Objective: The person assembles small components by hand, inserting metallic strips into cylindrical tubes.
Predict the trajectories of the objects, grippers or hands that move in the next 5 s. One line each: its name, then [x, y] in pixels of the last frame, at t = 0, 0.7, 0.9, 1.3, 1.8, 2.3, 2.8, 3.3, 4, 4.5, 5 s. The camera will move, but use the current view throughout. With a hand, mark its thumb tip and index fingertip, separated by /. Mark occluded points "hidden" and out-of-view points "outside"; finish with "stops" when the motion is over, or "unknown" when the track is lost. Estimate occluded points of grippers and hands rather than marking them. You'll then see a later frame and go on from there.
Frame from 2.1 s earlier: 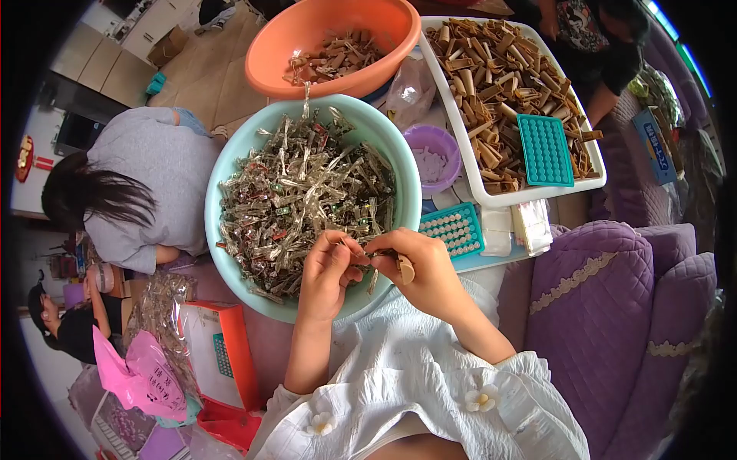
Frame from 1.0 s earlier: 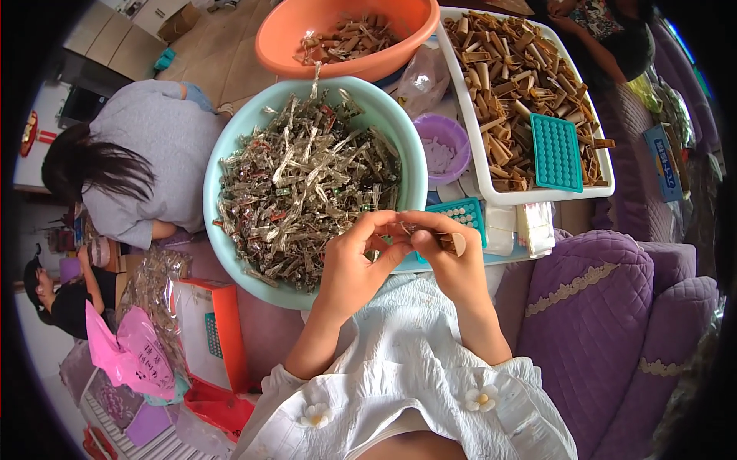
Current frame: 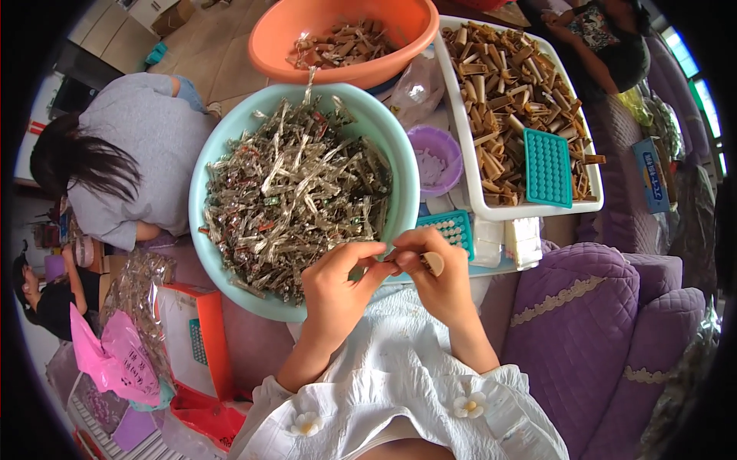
brown half-tube shell: [432, 263] [430, 222] [413, 227] [393, 219] [389, 220] [379, 224] [375, 231] [370, 238] [366, 229] stops
clear metallic strip: [386, 259] [376, 250] [379, 250] [380, 231] [376, 225] [368, 226] [370, 261] [361, 273] [362, 238] [363, 210] [367, 209]
left hand: [386, 263]/[379, 245] [379, 254]/[374, 236] [375, 249]/[374, 233] [379, 234]/[372, 217] [375, 230]/[365, 223] [367, 227]/[356, 220] [380, 242]/[384, 206] [373, 249]/[385, 218] [374, 234]/[369, 211] [355, 230]/[363, 209] [359, 231]/[367, 208]
right hand: [396, 255]/[399, 244] [422, 232]/[425, 222] [407, 240]/[407, 233] [394, 228]/[385, 218] [397, 230]/[392, 212] [383, 237]/[379, 216] [382, 243]/[375, 224] [373, 250]/[369, 232] [385, 243]/[384, 222] [398, 241]/[404, 223] [404, 242]/[410, 221]

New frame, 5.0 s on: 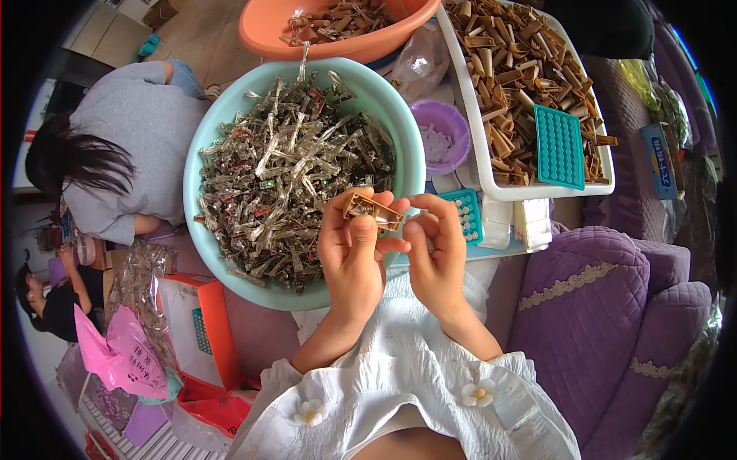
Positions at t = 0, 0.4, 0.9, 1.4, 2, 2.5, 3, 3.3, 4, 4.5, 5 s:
brown half-tube shell: [373, 213] [374, 212] [381, 221] [388, 230] [405, 242] [424, 250] [431, 263] [435, 266] [434, 258] [432, 254] [414, 265]
right hand: [409, 225]/[415, 202] [405, 230]/[411, 192] [398, 237]/[404, 204] [479, 241]/[478, 231] [480, 240]/[484, 237] [436, 263]/[450, 265] [494, 232]/[491, 223] [477, 211]/[477, 194] [448, 257]/[472, 260] [440, 259]/[456, 264] [478, 220]/[478, 209]

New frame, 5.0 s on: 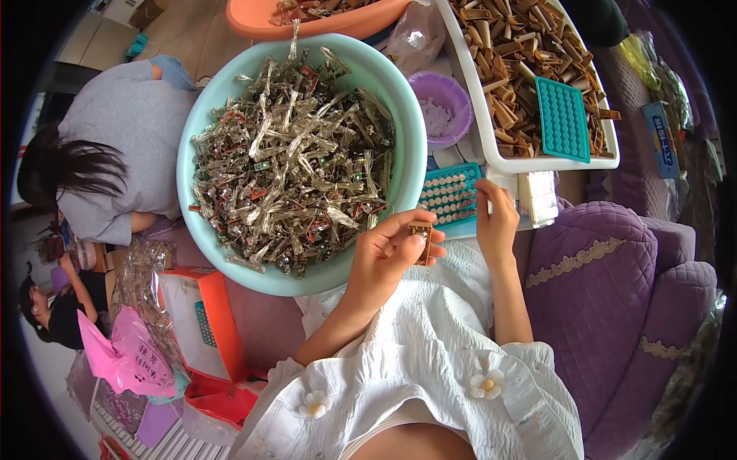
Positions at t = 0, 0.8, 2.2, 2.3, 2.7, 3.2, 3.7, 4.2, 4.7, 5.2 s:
brown half-tube shell: [419, 242] [426, 228] [370, 213] [369, 211] [380, 213] [361, 168] [366, 172] [375, 186] [388, 207] [308, 183]
clear metallic strip: hidden hidden [389, 193] [386, 191] [378, 209] [366, 231] [369, 224] [362, 206] [355, 188] [349, 171]
brown half-tube shell: hidden hidden hidden hidden hidden [540, 52] [411, 168] [390, 184] [387, 197] [305, 179]
left hand: [421, 236]/[430, 216] [429, 237]/[431, 205] [367, 201]/[383, 186] [365, 198]/[382, 183] [374, 199]/[390, 180] [345, 165]/[349, 135] [362, 183]/[351, 147] [385, 202]/[372, 162] [397, 212]/[398, 181] [280, 178]/[312, 160]
right hand: [482, 194]/[482, 182] [455, 222]/[467, 210] [519, 56]/[519, 52] [512, 39]/[511, 35] [481, 16]/[475, 14] [541, 66]/[542, 48] [412, 190]/[413, 160] [389, 205]/[396, 176] [387, 228]/[393, 196] [451, 156]/[448, 136]

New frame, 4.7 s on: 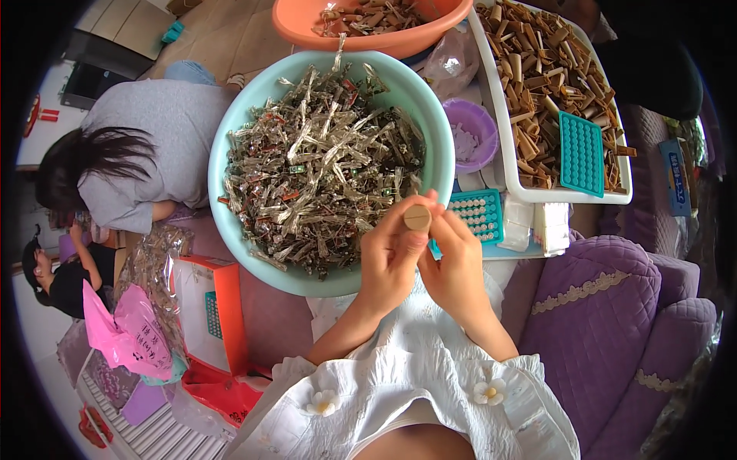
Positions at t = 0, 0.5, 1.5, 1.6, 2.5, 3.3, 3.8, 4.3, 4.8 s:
brown half-tube shell: [417, 222] [343, 191] hidden hidden [401, 214] [419, 213] [420, 213] [431, 226] [434, 268]
clear metallic strip: [388, 201] [383, 184] hidden hidden hidden hidden hidden [429, 192] [453, 205]
brown half-tube shell: [417, 213] [341, 186] hidden hidden [404, 212] [422, 213] [424, 213] [435, 226] [439, 268]
small clear plastic tab: hidden hidden hidden hidden [463, 130] [425, 189] hidden hidden hidden
left hand: [426, 228]/[429, 199] [318, 182]/[350, 169] unknown
right hand: [412, 241]/[421, 213] [478, 182]/[477, 162] [464, 127]/[465, 125] [472, 120]/[470, 119] [464, 129]/[464, 126] [432, 193]/[434, 189] [437, 194]/[435, 188] [478, 209]/[423, 213] [419, 277]/[411, 262]

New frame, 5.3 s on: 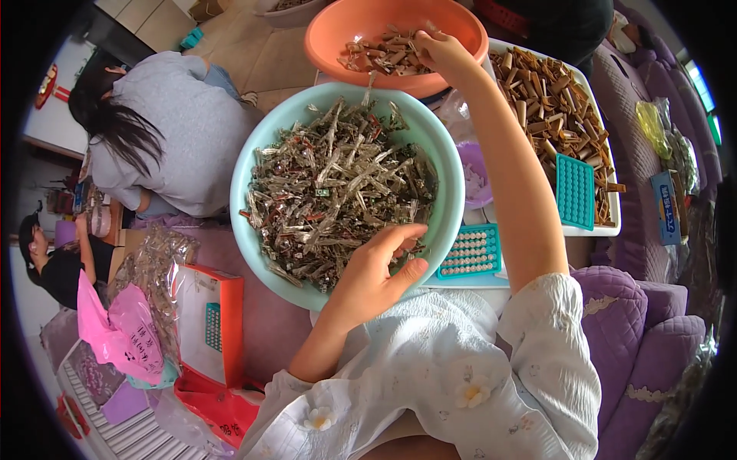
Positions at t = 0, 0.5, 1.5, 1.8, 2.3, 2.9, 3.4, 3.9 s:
brown half-tube shell: hidden hidden [565, 149] [554, 160] [433, 216] [431, 234] [418, 236] [438, 241]
clear metallic strip: hidden hidden [334, 171] [339, 168] [416, 248] [417, 234] hidden hidden
left hand: [425, 260]/[420, 221] [362, 126]/[366, 124] [310, 139]/[305, 128] [337, 161]/[330, 144] [424, 231]/[415, 213] [426, 235]/[436, 218] [418, 239]/[420, 218] [440, 250]/[433, 220]
right hand: [415, 33]/[413, 44] [594, 139]/[590, 129] [561, 151]/[559, 142] [551, 167]/[546, 153] [438, 227]/[436, 209] [429, 243]/[430, 225] [437, 249]/[442, 229] [440, 247]/[446, 227]

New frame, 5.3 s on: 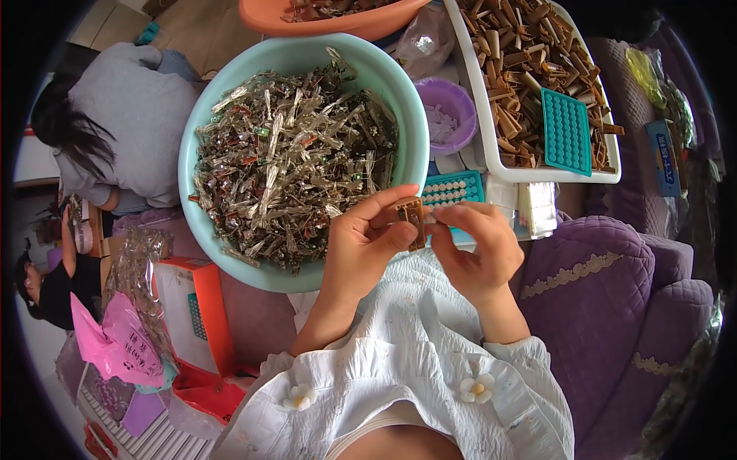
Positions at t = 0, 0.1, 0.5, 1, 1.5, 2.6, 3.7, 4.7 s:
brown half-tube shell: [412, 222] [413, 214] [417, 223] [431, 232] [436, 225] [393, 220] [415, 231] [386, 216]
left hand: [415, 227]/[413, 187] [418, 226]/[415, 188] [421, 221]/[427, 197] [435, 236]/[438, 202] [436, 239]/[440, 205] [392, 213]/[403, 188] [422, 243]/[423, 211] [389, 210]/[399, 189]
right hand: [441, 221]/[449, 208] [433, 221]/[435, 208] [494, 220]/[498, 208] [480, 221]/[483, 212] [446, 228]/[458, 222] [471, 183]/[469, 175] [432, 235]/[434, 224] [532, 68]/[523, 58]

